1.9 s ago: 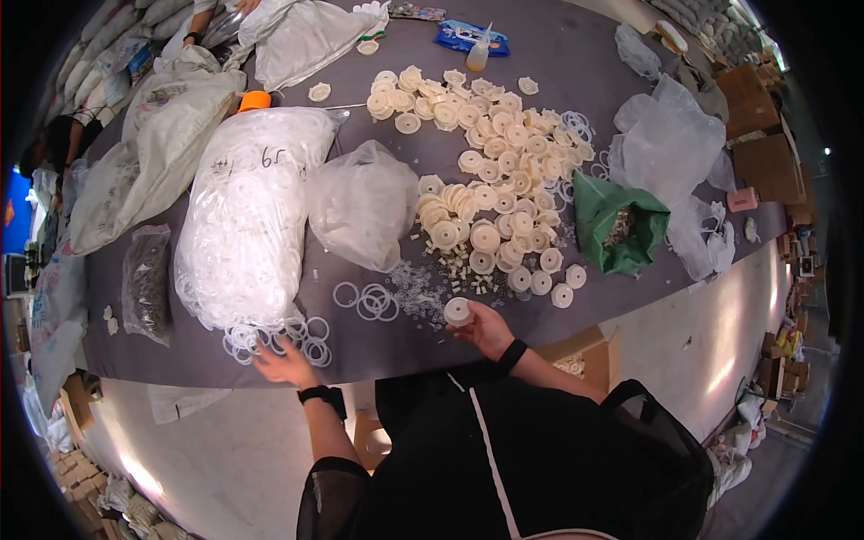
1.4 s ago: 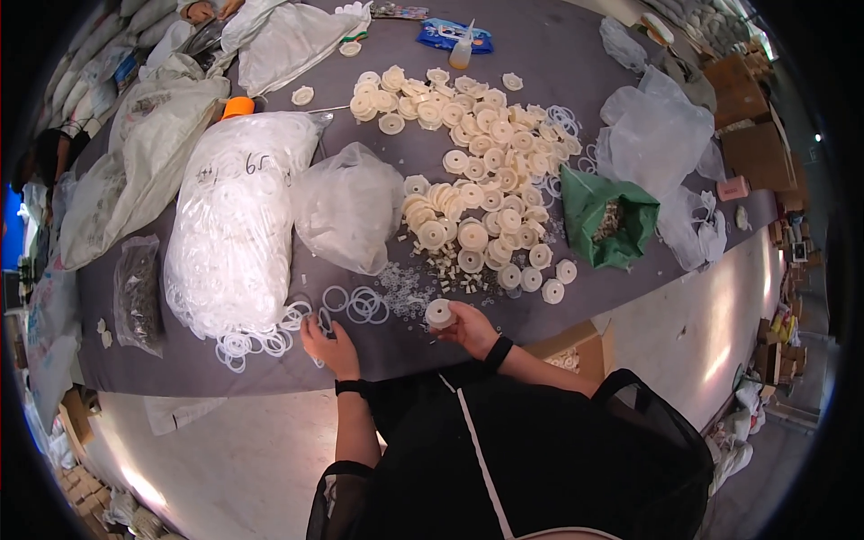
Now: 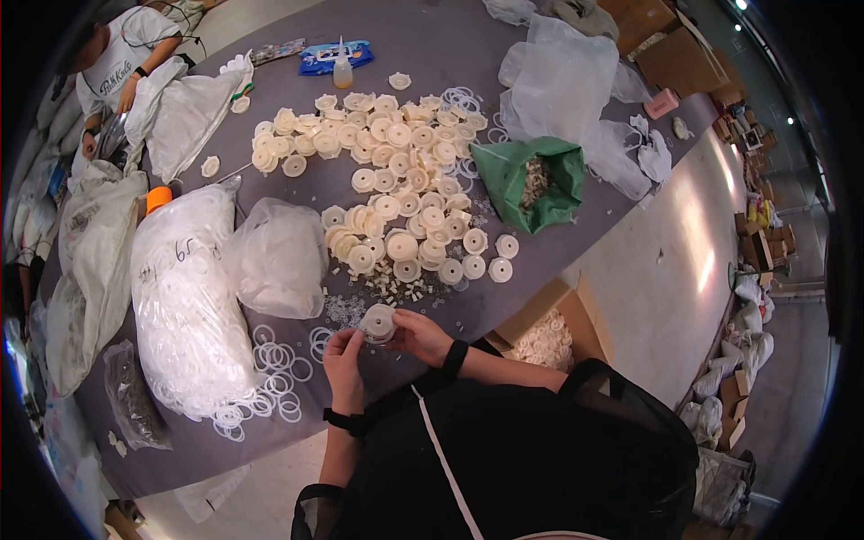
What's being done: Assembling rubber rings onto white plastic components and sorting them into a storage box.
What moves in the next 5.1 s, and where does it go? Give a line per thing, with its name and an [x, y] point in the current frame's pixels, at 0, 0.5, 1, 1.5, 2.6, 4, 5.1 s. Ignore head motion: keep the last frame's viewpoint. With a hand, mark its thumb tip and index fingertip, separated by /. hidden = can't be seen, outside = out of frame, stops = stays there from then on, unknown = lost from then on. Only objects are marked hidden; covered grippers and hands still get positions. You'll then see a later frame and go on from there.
white plastic disc: [379, 323] [382, 327] [391, 330] [405, 320] [538, 329] hidden [532, 351]
left hand: [359, 335]/[359, 333] [362, 336]/[362, 333] [372, 323]/[378, 322] [385, 308]/[388, 305] [437, 287]/[435, 287] unknown
right hand: [396, 313]/[381, 316] [398, 322]/[383, 320] [403, 318]/[389, 323] [423, 311]/[407, 302] [550, 328]/[544, 328] [543, 327]/[547, 328] [543, 347]/[537, 340]

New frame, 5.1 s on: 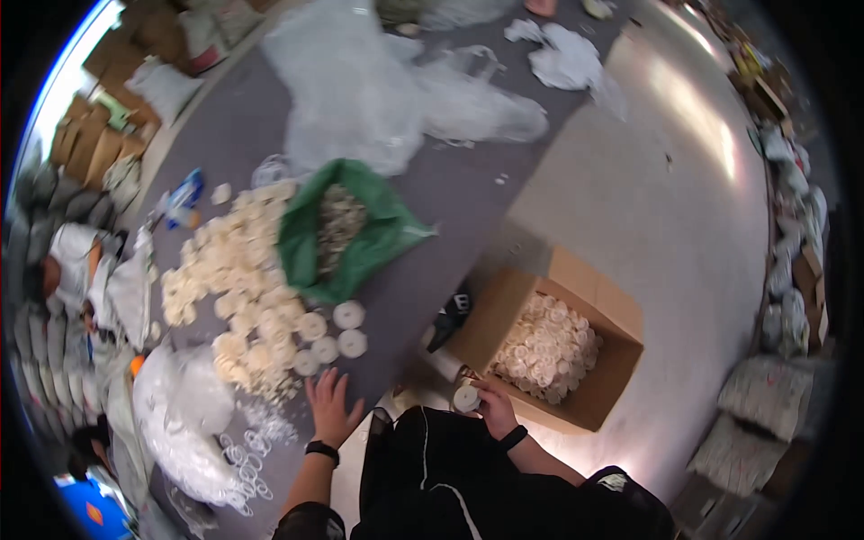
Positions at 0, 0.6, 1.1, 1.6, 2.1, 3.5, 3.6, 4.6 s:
white plastic disc: [466, 398] [281, 390] hidden hidden hidden hidden hidden hidden
white plastic disc: hidden [266, 357] [266, 357] [262, 363] [264, 370] [260, 416] [259, 416] [272, 430]
left hand: [357, 404]/[343, 381] [259, 404]/[266, 401] [324, 429]/[321, 423] unknown
right hand: [479, 389]/[472, 381] [287, 388]/[282, 376] [285, 370]/[282, 360] [270, 373]/[255, 353] [272, 375]/[256, 357] [268, 399]/[268, 402] [268, 400]/[268, 403] [283, 405]/[284, 413]

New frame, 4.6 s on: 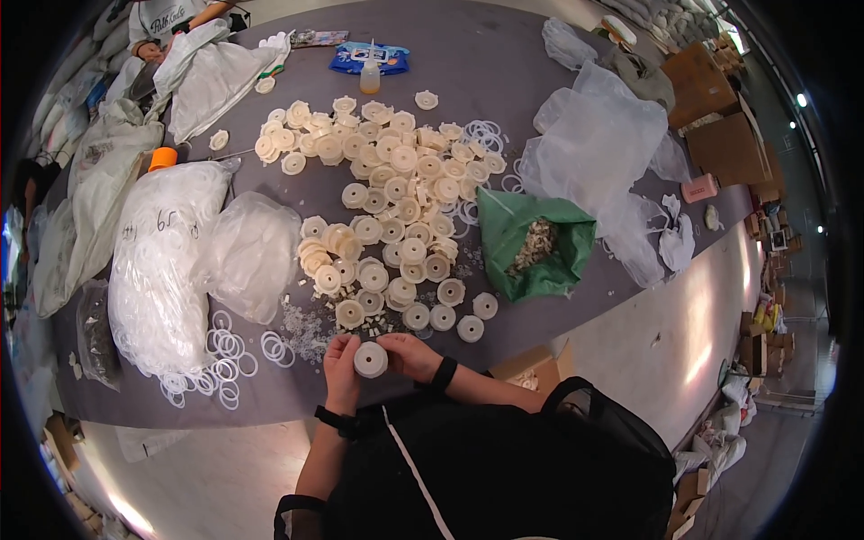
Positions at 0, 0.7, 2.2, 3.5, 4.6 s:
white plastic disc: [328, 278] [330, 281] [354, 337] [391, 321] hidden
white plastic disc: [350, 313] [350, 313] [350, 313] [351, 314] [373, 331]
left hand: [351, 339]/[352, 339] [331, 297]/[326, 291] [359, 362]/[355, 352] [363, 329]/[347, 323] [320, 288]/[310, 276]
right hand: [382, 337]/[371, 343] [392, 335]/[385, 326] [364, 335]/[356, 333] [403, 314]/[394, 316] [387, 327]/[387, 313]

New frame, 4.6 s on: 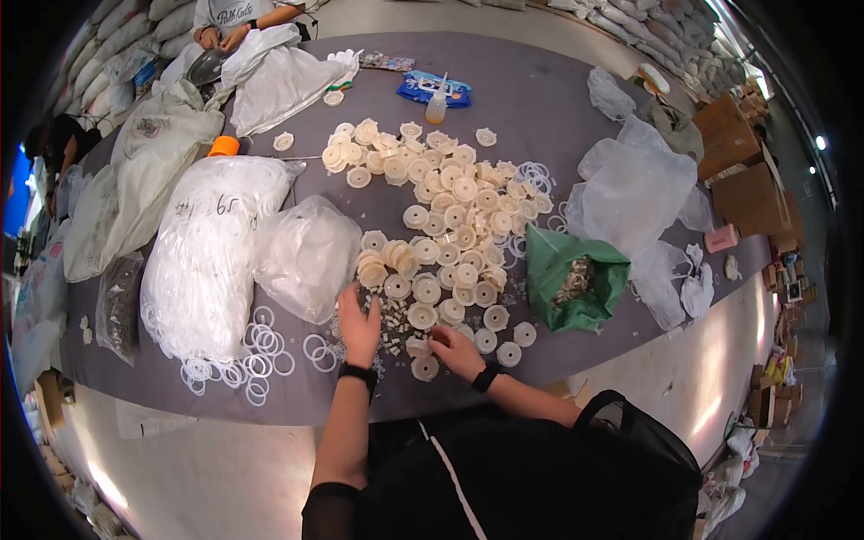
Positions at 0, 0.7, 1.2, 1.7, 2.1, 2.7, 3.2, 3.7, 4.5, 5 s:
white plastic disc: [419, 346] [403, 344] [390, 343] [396, 342] [394, 342] [393, 342] [391, 347] [411, 360] [420, 342] hidden
white plastic disc: hidden hidden [399, 289] [399, 289] [399, 289] [399, 289] [399, 289] [399, 289] [400, 297] [407, 349]
white rubber ring: hidden hidden hidden [299, 352] [365, 333] [389, 344] hidden hidden hidden hidden
left hand: [373, 298]/[364, 286] [385, 305]/[378, 293] [342, 348]/[338, 345] [307, 349]/[303, 348] [359, 354]/[357, 349] [384, 363]/[384, 356] [373, 358]/[372, 354] [391, 343]/[395, 346] [400, 305]/[394, 294] [319, 359]/[315, 353]
right hand: [430, 343]/[430, 331] [412, 331]/[402, 333] [399, 341]/[396, 346] [408, 336]/[400, 339] [406, 335]/[397, 340] [405, 339]/[393, 340] [407, 347]/[394, 342] [420, 344]/[410, 346] [435, 333]/[435, 321] [410, 345]/[407, 343]

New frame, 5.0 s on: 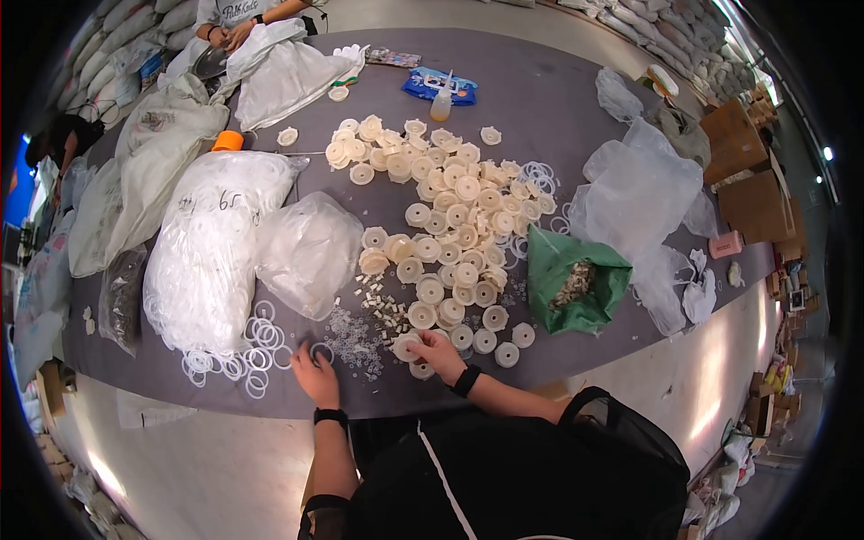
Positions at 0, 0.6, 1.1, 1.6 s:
white rubber ring: [321, 354] [399, 344] [406, 341] hidden
left hand: [319, 354]/[316, 348] [386, 351]/[386, 347] [403, 357]/[401, 352] [383, 352]/[380, 349]

